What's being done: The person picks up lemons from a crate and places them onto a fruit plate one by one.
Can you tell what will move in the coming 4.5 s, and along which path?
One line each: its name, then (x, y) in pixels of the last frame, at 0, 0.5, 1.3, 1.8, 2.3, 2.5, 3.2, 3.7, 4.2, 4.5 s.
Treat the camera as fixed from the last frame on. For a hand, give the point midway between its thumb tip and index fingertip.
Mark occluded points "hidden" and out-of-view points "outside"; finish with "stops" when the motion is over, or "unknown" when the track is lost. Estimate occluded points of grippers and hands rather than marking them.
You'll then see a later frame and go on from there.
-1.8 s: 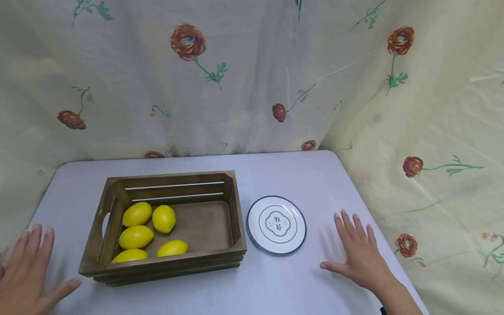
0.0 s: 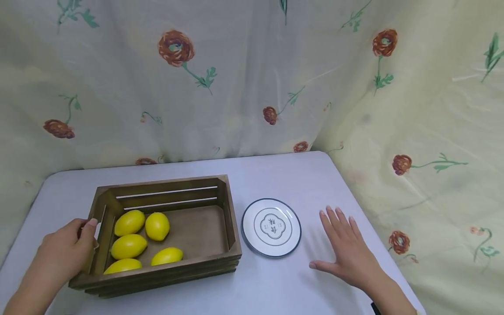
right hand: (316, 232) (309, 230) (293, 220) (275, 214) (248, 205) (230, 207) (185, 213) (163, 232) (158, 247) (154, 251)

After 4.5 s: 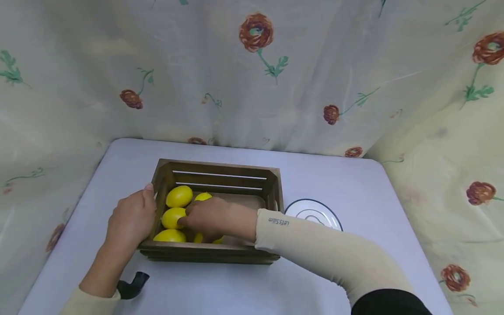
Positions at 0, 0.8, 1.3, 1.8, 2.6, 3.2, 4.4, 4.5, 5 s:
yellow lemon: (206, 237) (205, 238) (205, 238) (207, 236) (213, 231) (218, 222) (277, 234) (283, 234) (303, 235)
right hand: (202, 230) (208, 237) (211, 236) (216, 232) (217, 225) (224, 218) (280, 233) (284, 233) (303, 236)

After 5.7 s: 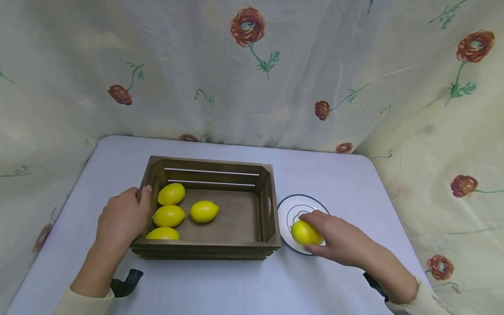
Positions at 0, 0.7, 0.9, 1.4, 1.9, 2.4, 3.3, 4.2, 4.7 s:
yellow lemon: (307, 233) (315, 231) (316, 230) (319, 228) (317, 224) (316, 220) stops
right hand: (304, 230) (311, 228) (314, 226) (316, 224) (315, 220) (314, 216) (314, 214) stops

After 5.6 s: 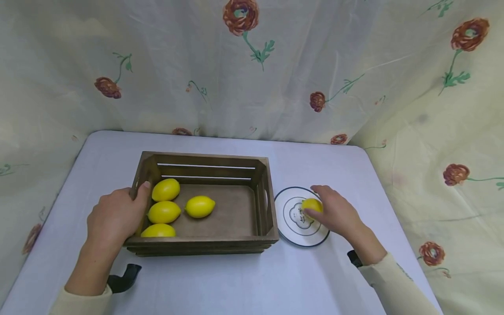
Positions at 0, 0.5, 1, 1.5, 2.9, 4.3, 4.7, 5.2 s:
right hand: (311, 197) (309, 195) (298, 191) (282, 191) (222, 183) (187, 212) (196, 213) (200, 208)

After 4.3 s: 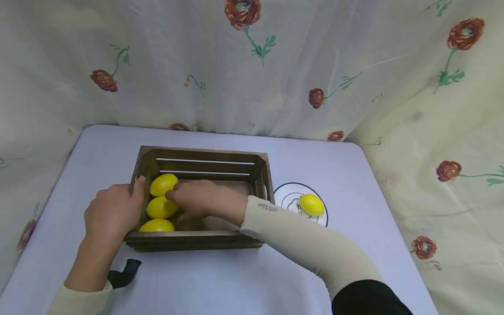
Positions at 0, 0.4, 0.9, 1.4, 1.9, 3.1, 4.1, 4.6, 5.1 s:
yellow lemon: hidden hidden hidden hidden hidden (194, 209) (188, 209) (191, 209) (209, 206)
right hand: (186, 208) (195, 209) (199, 204) (200, 204) (201, 205) (201, 207) (196, 207) (196, 207) (212, 208)

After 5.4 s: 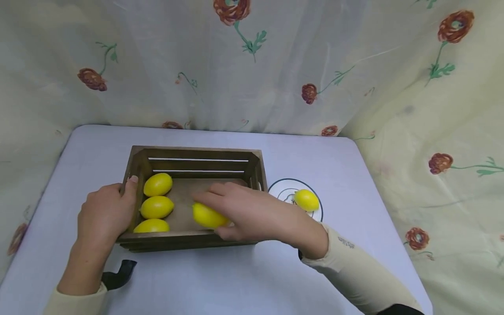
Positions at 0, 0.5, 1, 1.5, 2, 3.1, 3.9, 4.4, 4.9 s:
yellow lemon: (211, 214) (258, 223) (292, 227) (308, 224) (307, 222) (310, 215) (311, 214) (311, 214) hidden
right hand: (214, 210) (257, 220) (292, 224) (307, 221) (310, 219) (315, 212) (318, 210) (308, 198) (270, 176)

